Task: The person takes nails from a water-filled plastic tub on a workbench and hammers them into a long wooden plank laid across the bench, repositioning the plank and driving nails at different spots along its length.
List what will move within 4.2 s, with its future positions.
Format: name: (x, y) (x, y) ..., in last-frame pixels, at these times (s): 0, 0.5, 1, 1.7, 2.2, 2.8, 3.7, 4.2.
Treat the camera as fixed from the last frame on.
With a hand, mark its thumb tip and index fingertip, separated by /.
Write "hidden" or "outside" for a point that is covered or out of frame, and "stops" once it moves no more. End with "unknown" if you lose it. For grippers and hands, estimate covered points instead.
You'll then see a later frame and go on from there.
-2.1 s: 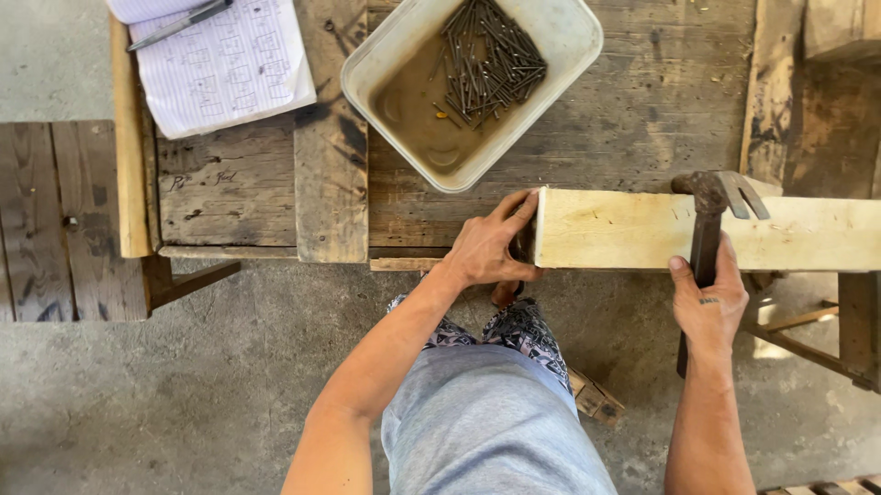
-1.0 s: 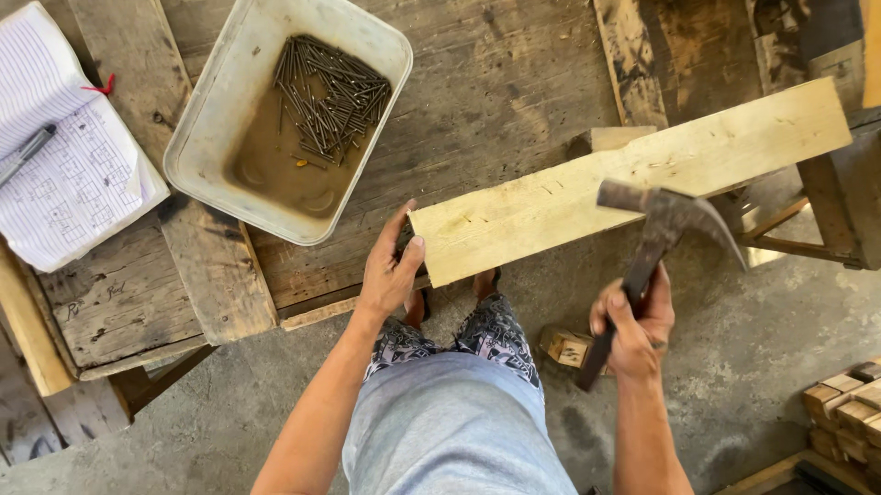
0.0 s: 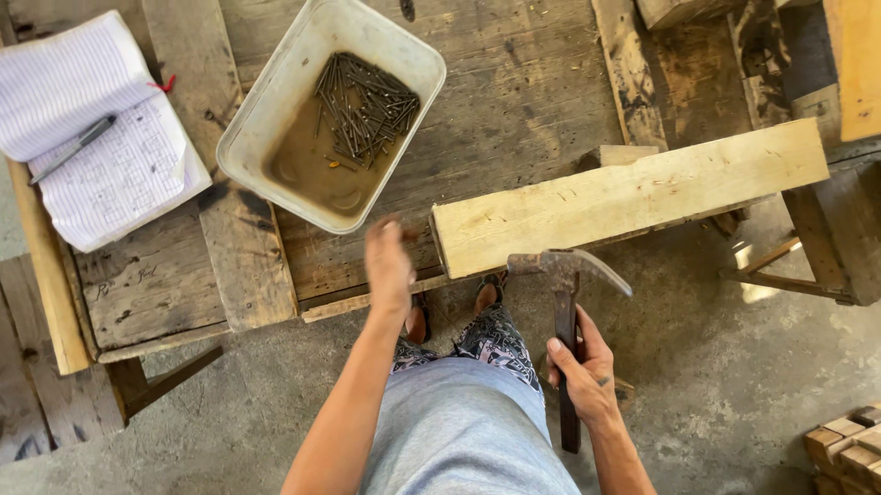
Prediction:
claw hammer with dark handle: (566, 325) (566, 335) (560, 343) (549, 337) (568, 338) (562, 329) (687, 379) (658, 337)
steel nail: hidden (434, 256) (453, 236) (463, 239) (472, 242) (480, 253) stops
left hand: (389, 224)/(387, 216) (427, 240)/(424, 218) (448, 228)/(451, 214) (331, 138)/(352, 141) (479, 245)/(478, 239) (482, 256)/(483, 249) (459, 210)/(430, 175) (462, 209)/(455, 204)
right hand: (553, 342)/(569, 303) (551, 354)/(571, 315) (545, 359)/(566, 319) (533, 362)/(553, 323) (550, 358)/(574, 319) (540, 351)/(572, 307) (621, 387)/(643, 349) (594, 359)/(617, 327)

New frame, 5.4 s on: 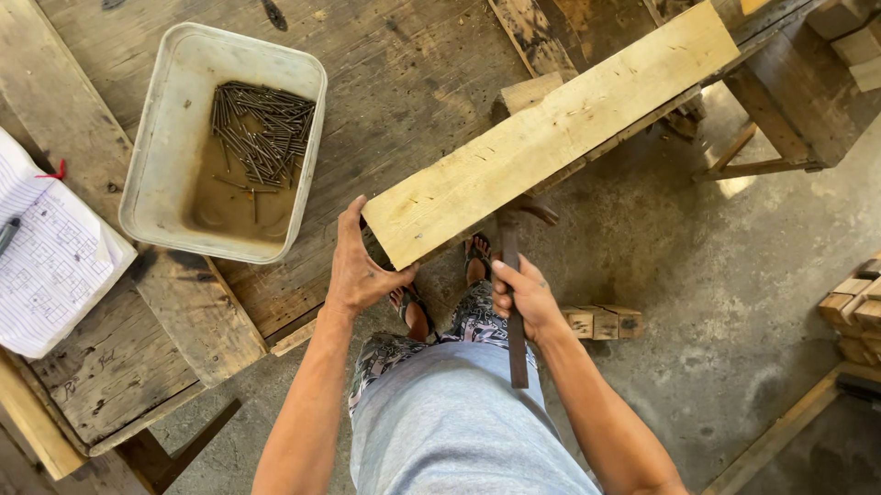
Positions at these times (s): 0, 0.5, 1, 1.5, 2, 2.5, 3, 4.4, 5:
claw hammer with dark handle: (512, 275) (508, 285) (524, 287) (527, 287) (539, 279) (539, 282) (537, 283) (571, 292) (545, 269)
left hand: (412, 265)/(360, 197) (411, 270)/(364, 194) (419, 267)/(365, 193) (427, 263)/(362, 195) (420, 272)/(370, 192) (424, 266)/(375, 193) (421, 272)/(368, 197) (398, 198)/(399, 191) (398, 200)/(397, 189)
right hand: (497, 266)/(498, 268) (492, 277)/(492, 279) (512, 273)/(503, 271) (515, 274)/(508, 271) (529, 269)/(517, 265) (529, 269)/(518, 266) (528, 271)/(515, 268) (557, 291)/(550, 283) (524, 300)/(532, 277)

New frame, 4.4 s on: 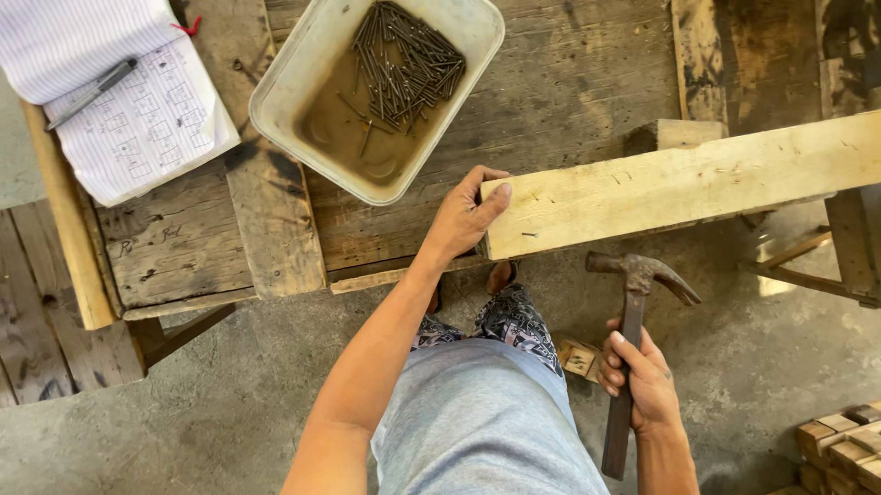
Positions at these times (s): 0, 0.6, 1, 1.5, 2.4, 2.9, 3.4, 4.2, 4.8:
claw hammer with dark handle: (629, 344) (631, 318) (579, 351) (561, 330) (573, 326) (598, 330) (602, 311) (611, 302) (701, 378)
right hand: (617, 337)/(610, 326) (597, 339)/(613, 320) (559, 361)/(569, 343) (541, 336)/(551, 321) (554, 336)/(563, 323) (571, 345)/(581, 330) (579, 330)/(598, 300) (581, 318)/(594, 307) (604, 326)/(612, 315)

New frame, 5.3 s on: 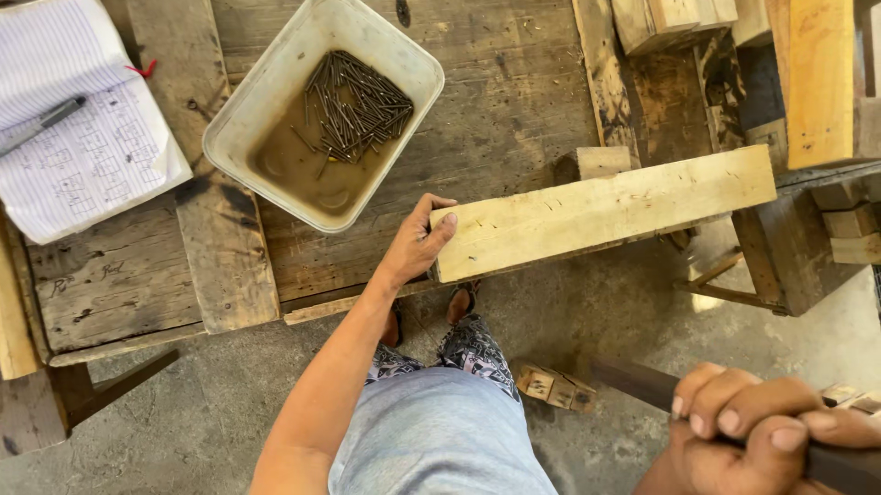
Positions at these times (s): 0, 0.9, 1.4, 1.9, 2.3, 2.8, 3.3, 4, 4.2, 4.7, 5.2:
claw hammer with dark handle: (771, 419) (521, 374) (548, 341) (527, 341) (540, 376) (588, 390) (682, 217) (525, 137) (532, 153) (611, 114) (780, 147)
left hand: (456, 218)/(455, 210) (455, 216)/(452, 213) (456, 216)/(453, 213) (440, 218)/(446, 207) (572, 192)/(542, 186) (574, 194)/(544, 196) (574, 176)/(554, 196) (568, 162)/(558, 189) (572, 157)/(556, 174) (572, 162)/(558, 191) (567, 172)/(547, 202)
right hand: (760, 417)/(793, 407) (518, 383)/(523, 357) (535, 347)/(539, 324) (525, 350)/(532, 328) (540, 388)/(549, 379) (593, 404)/(588, 394) (675, 238)/(670, 212) (504, 145)/(497, 151) (512, 166)/(509, 170) (602, 114)/(572, 89) (764, 145)/(741, 116)

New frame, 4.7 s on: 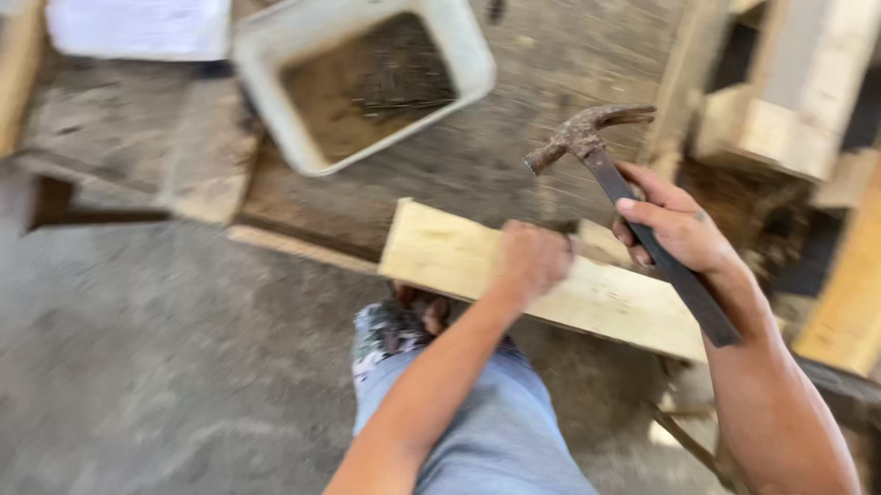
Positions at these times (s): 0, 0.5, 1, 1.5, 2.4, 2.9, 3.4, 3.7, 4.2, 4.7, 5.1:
claw hammer with dark handle: (629, 210) (795, 335) (784, 319) (765, 323) (711, 383) (740, 328) (769, 268) (511, 259) (666, 338) (433, 355) outside
left hand: (575, 238)/(550, 258) (563, 244)/(533, 263) (562, 241)/(531, 258) (565, 241)/(531, 262) (590, 240)/(564, 245) (592, 239)/(566, 241) (590, 236)/(562, 238) (590, 237)/(563, 235) (544, 255)/(539, 228) (487, 261)/(479, 244) (488, 264)/(482, 246)
right hand: (619, 206)/(606, 168) (779, 323)/(775, 284) (754, 309)/(752, 277) (749, 312)/(756, 281) (557, 362)/(550, 335) (622, 340)/(605, 325) (649, 296)/(654, 260) (530, 289)/(540, 260) (608, 357)/(623, 336) (432, 397)/(441, 383) outside

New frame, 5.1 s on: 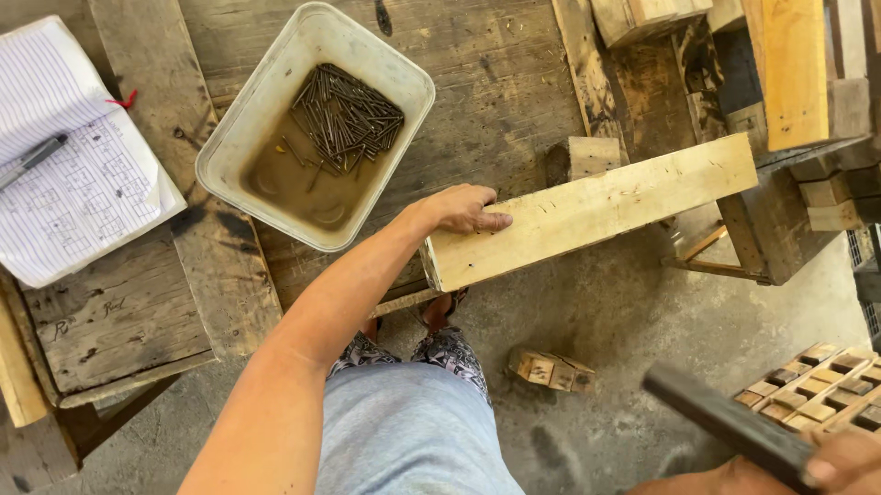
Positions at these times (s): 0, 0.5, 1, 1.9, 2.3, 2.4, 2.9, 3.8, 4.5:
claw hammer with dark handle: (785, 454) (736, 439) (545, 331) (540, 318) stops
steel nail: hidden hidden hidden hidden (356, 152) (364, 156) (403, 171) (466, 196) (455, 224)
left hand: (511, 225)/(490, 214) (511, 221)/(489, 211) (507, 222)/(487, 214) (310, 178)/(311, 167) (355, 172)/(350, 155) (396, 205)/(399, 190) (477, 208)/(467, 204) (471, 207)/(469, 202) (460, 230)/(457, 221)
right hand: (844, 458)/(818, 427) (747, 418)/(756, 405) (518, 342)/(523, 350) (513, 324)/(520, 333) (509, 330)/(515, 331) (509, 329)/(515, 327) (511, 330)/(515, 325) (511, 335)/(519, 339) (512, 329)/(518, 332)

